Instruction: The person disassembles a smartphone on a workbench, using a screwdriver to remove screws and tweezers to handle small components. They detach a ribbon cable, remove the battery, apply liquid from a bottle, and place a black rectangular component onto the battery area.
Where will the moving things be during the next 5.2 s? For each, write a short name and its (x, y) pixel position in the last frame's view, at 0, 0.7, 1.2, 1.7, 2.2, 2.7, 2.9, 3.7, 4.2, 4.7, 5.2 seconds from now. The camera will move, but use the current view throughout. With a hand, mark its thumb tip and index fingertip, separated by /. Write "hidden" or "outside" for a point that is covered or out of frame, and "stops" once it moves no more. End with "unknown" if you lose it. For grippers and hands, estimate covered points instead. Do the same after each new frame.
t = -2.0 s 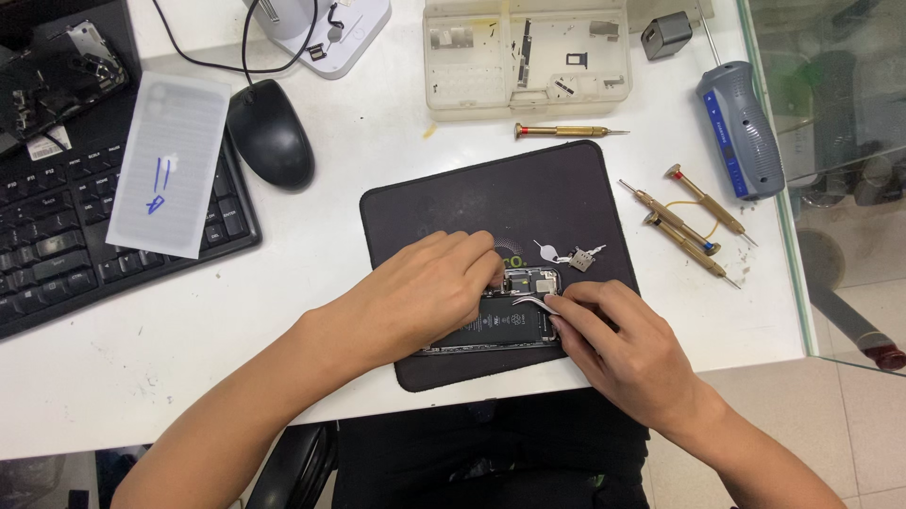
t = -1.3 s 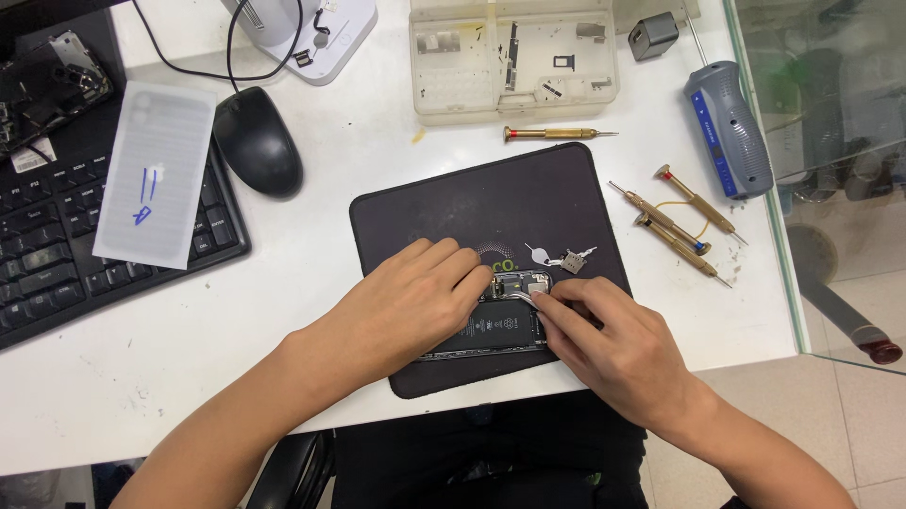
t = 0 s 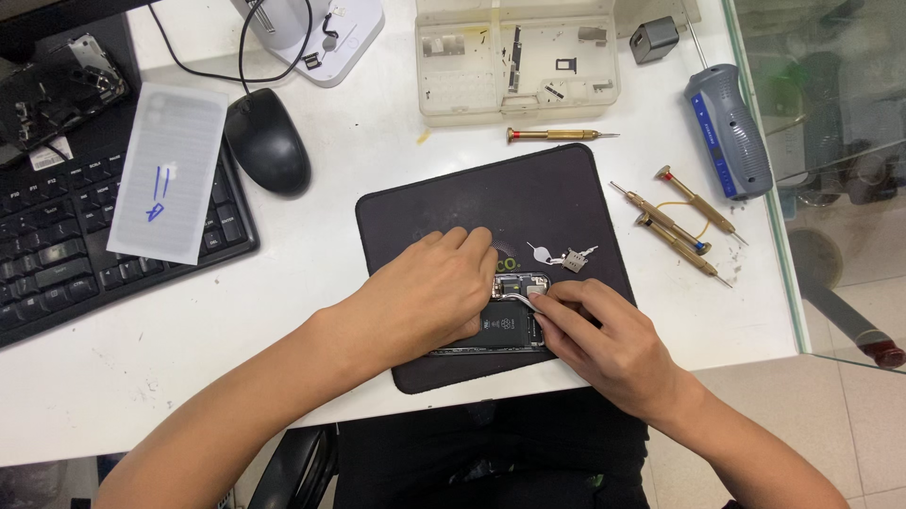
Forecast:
opened smartphone with black battery: (488, 317) (492, 317) (495, 316) (492, 321) (488, 318) (486, 317) (485, 314) (481, 316) (478, 313) (468, 310) (467, 312)
curved metal tweezers: (534, 304) (531, 300) (585, 263) (622, 315) stops
phone logic board: (505, 286) (505, 286) (505, 286) (506, 284) (503, 286) (496, 287) (493, 287) (488, 291) (470, 290) (458, 286) (453, 287)
left hand: (463, 307)/(462, 277) (449, 295)/(455, 289) (453, 291)/(458, 284) (455, 291)/(460, 284) (454, 294)/(456, 285) (453, 294)/(458, 283) (458, 300)/(465, 282) (466, 309)/(469, 280) (439, 365)/(459, 260) (424, 373)/(436, 264) (421, 370)/(432, 264)
right hand: (542, 318)/(536, 294) (547, 316)/(541, 292) (579, 291)/(575, 263) (515, 317)/(510, 299) (507, 322)/(503, 304) (506, 308)/(505, 290) (507, 304)/(512, 291) (506, 301)/(495, 272) (495, 304)/(493, 270) (495, 302)/(493, 271) (485, 300)/(483, 270)

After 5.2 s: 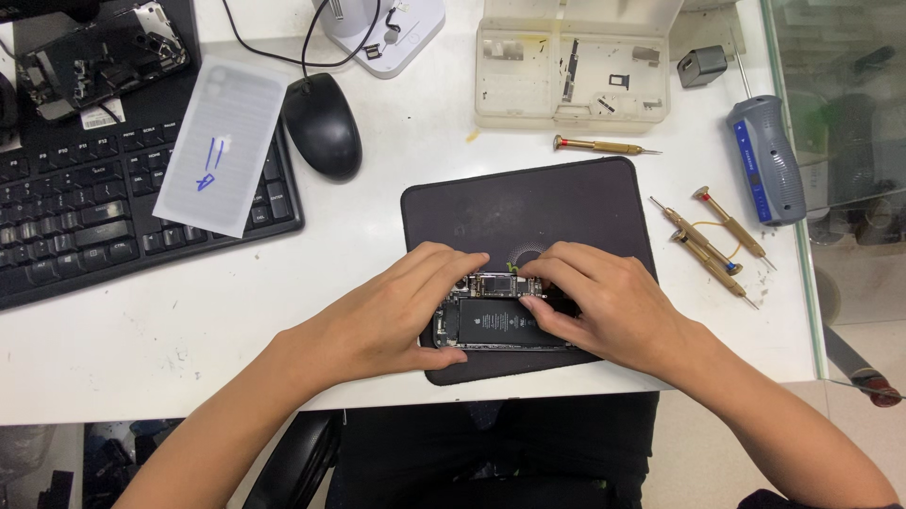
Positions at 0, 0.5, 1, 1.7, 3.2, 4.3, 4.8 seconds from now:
opened smartphone with black battery: (500, 315) (504, 316) (523, 332) (523, 332) (508, 319) (504, 325) (502, 326)
phone logic board: (504, 286) (547, 321) (520, 360) outside (68, 85) stops
left hand: (458, 367)/(480, 262) (483, 380)/(485, 259) (502, 362)/(490, 328) (29, 92)/outside (475, 380)/(481, 261) (468, 374)/(487, 291) (468, 372)/(488, 296)
right hand: (527, 303)/(528, 273) (571, 329)/(572, 293) (542, 358)/(546, 324) (603, 302)/(606, 286) (564, 324)/(563, 293) (585, 314)/(570, 292) (573, 336)/(536, 307)

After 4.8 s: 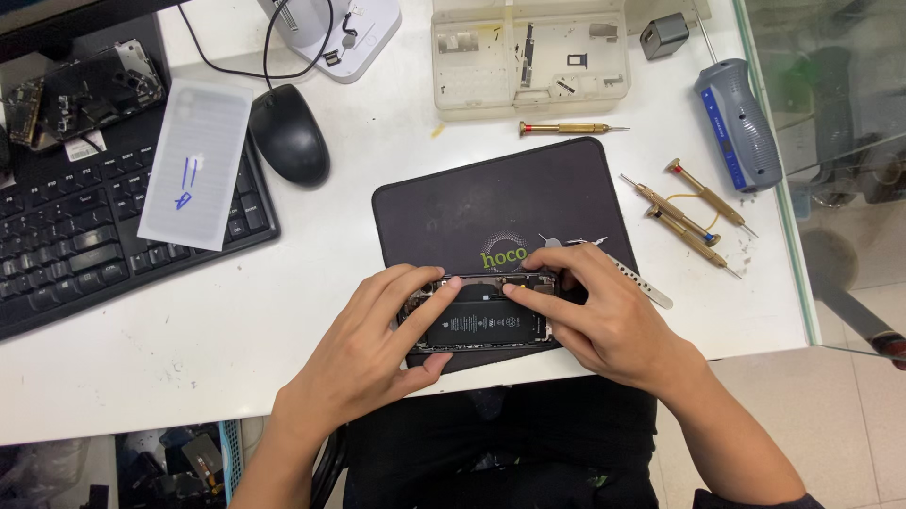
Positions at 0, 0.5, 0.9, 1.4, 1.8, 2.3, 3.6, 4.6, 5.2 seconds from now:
opened smartphone with black battery: (481, 312) (481, 314) (482, 315) (481, 316) (486, 311) (484, 299) (474, 274) (476, 282) (475, 283)
curved metal tweezers: (634, 279) (634, 279) (634, 279) (634, 279) (634, 279) (634, 279) (633, 283) (566, 336) (567, 338)
left hand: (447, 359)/(454, 281) (449, 363)/(449, 276) (449, 360)/(444, 275) (450, 360)/(442, 275) (454, 360)/(441, 268) (463, 357)/(432, 282) (485, 364)/(484, 305) (485, 364)/(484, 310) (485, 367)/(484, 313)
right hand: (549, 316)/(505, 289) (567, 300)/(530, 272) (565, 291)/(540, 270) (561, 291)/(540, 270) (554, 294)/(543, 262) (541, 330)/(545, 254) (622, 286)/(635, 267) (567, 336)/(556, 311) (569, 338)/(555, 313)

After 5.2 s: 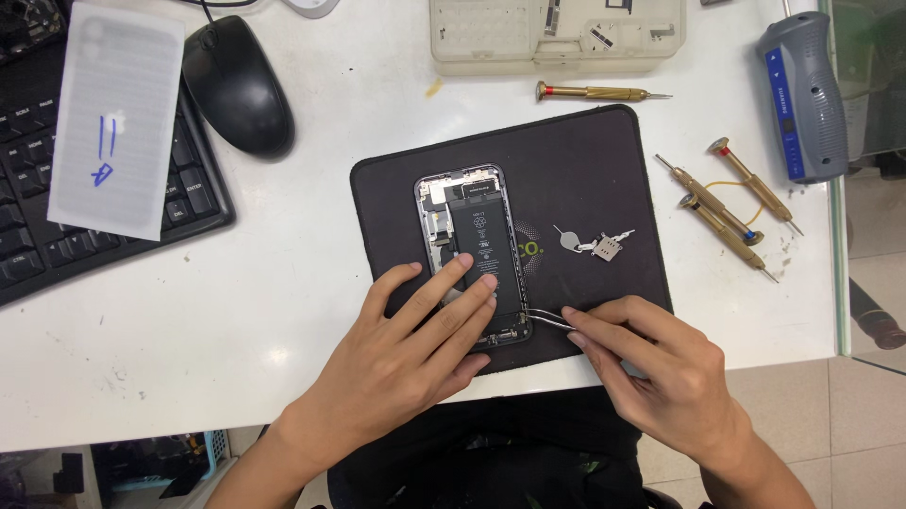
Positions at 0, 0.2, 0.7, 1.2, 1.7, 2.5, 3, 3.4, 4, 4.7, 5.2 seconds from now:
curved metal tweezers: (573, 328) (573, 328) (572, 331) (574, 334) (568, 354) (587, 331) (690, 349) (661, 299) (642, 307) (566, 332) (566, 327)
left hand: (485, 366)/(488, 307) (485, 366)/(489, 308) (486, 367)/(490, 309) (485, 368)/(488, 307) (482, 367)/(486, 309) (487, 369)/(468, 288) (481, 366)/(474, 309) (477, 362)/(479, 322) (477, 365)/(478, 311) (479, 362)/(471, 282) (480, 362)/(472, 281)
right hand: (580, 336)/(569, 310) (579, 337)/(568, 312) (581, 339)/(570, 314) (579, 340)/(571, 318) (564, 351)/(566, 328) (583, 343)/(590, 297) (670, 346)/(638, 326) (638, 308)/(625, 287) (606, 308)/(607, 291) (542, 336)/(533, 313) (543, 329)/(537, 310)

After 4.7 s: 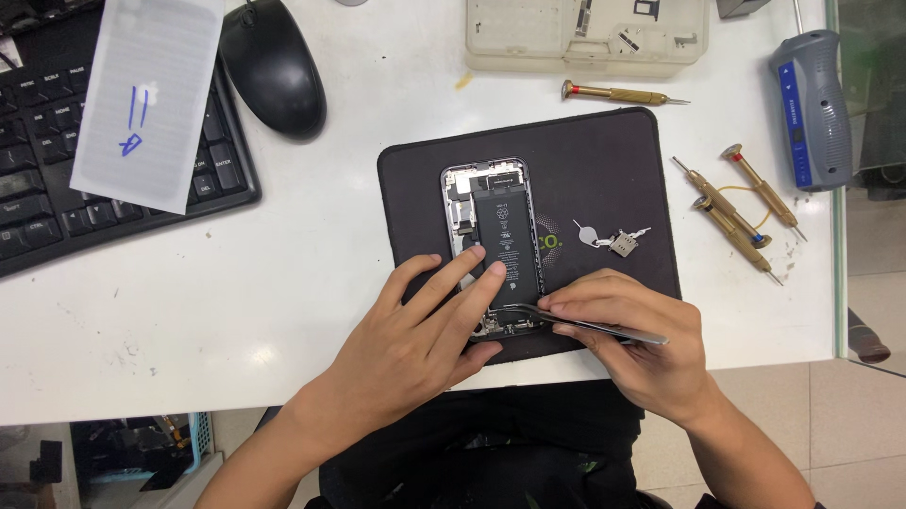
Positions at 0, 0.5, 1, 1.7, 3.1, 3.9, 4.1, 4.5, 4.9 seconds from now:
opened smartphone with black battery: (493, 250) (492, 250) (491, 250) (509, 253) (581, 393) (581, 393) (581, 393) (528, 294) (489, 240)
curved metal tweezers: (586, 324) (586, 319) (585, 317) (658, 267) (683, 238) stops
black pry tool with flat metal blade: hidden hidden hidden hidden hidden hidden hidden (830, 432) (542, 295)
left hand: (497, 353)/(496, 272) (498, 354)/(497, 272) (498, 354)/(497, 272) (500, 346)/(503, 276) outside outside outside (501, 385)/(502, 324) (484, 350)/(490, 288)
right hand: (560, 328)/(553, 306) (561, 322)/(557, 302) (559, 323)/(558, 300) (662, 290)/(670, 266) (829, 369)/(828, 361) (735, 300)/(737, 297) (785, 299)/(798, 298) (820, 422)/(833, 411) (546, 305)/(545, 267)

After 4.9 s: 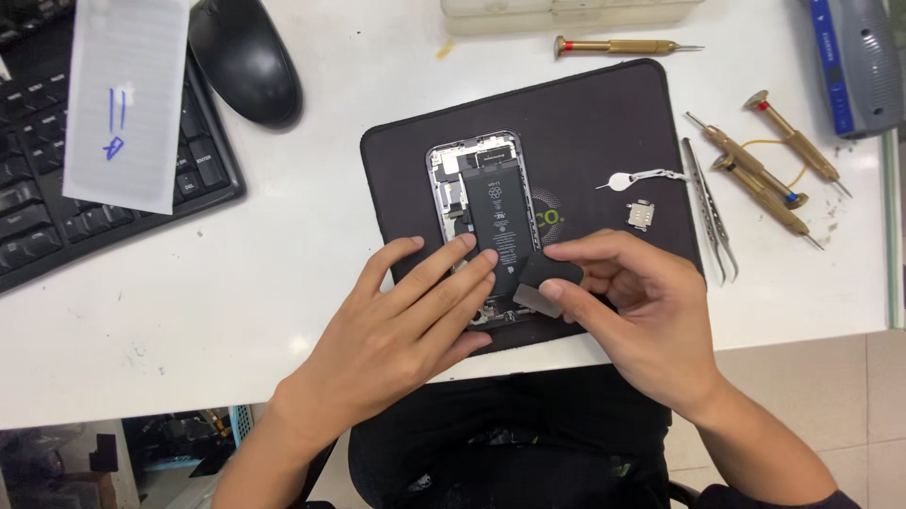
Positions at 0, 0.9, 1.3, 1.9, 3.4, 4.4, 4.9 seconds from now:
opened smartphone with black battery: (484, 229) (485, 224) (484, 225) (485, 224) (484, 222) (487, 249) (511, 269)
black pry tool with flat metal blade: (546, 284) (524, 275) (524, 278) (525, 277) (526, 274) (612, 282) (648, 272)
left hand: (486, 343)/(489, 279) (485, 347)/(487, 288) (486, 345)/(487, 285) (486, 346)/(487, 285) (484, 347)/(486, 284) (483, 363)/(485, 303) (443, 315)/(553, 206)
right hand: (551, 294)/(549, 255) (529, 279)/(529, 247) (528, 280)/(531, 249) (528, 279)/(530, 247) (529, 276)/(531, 244) (614, 279)/(621, 242) (654, 271)/(654, 232)

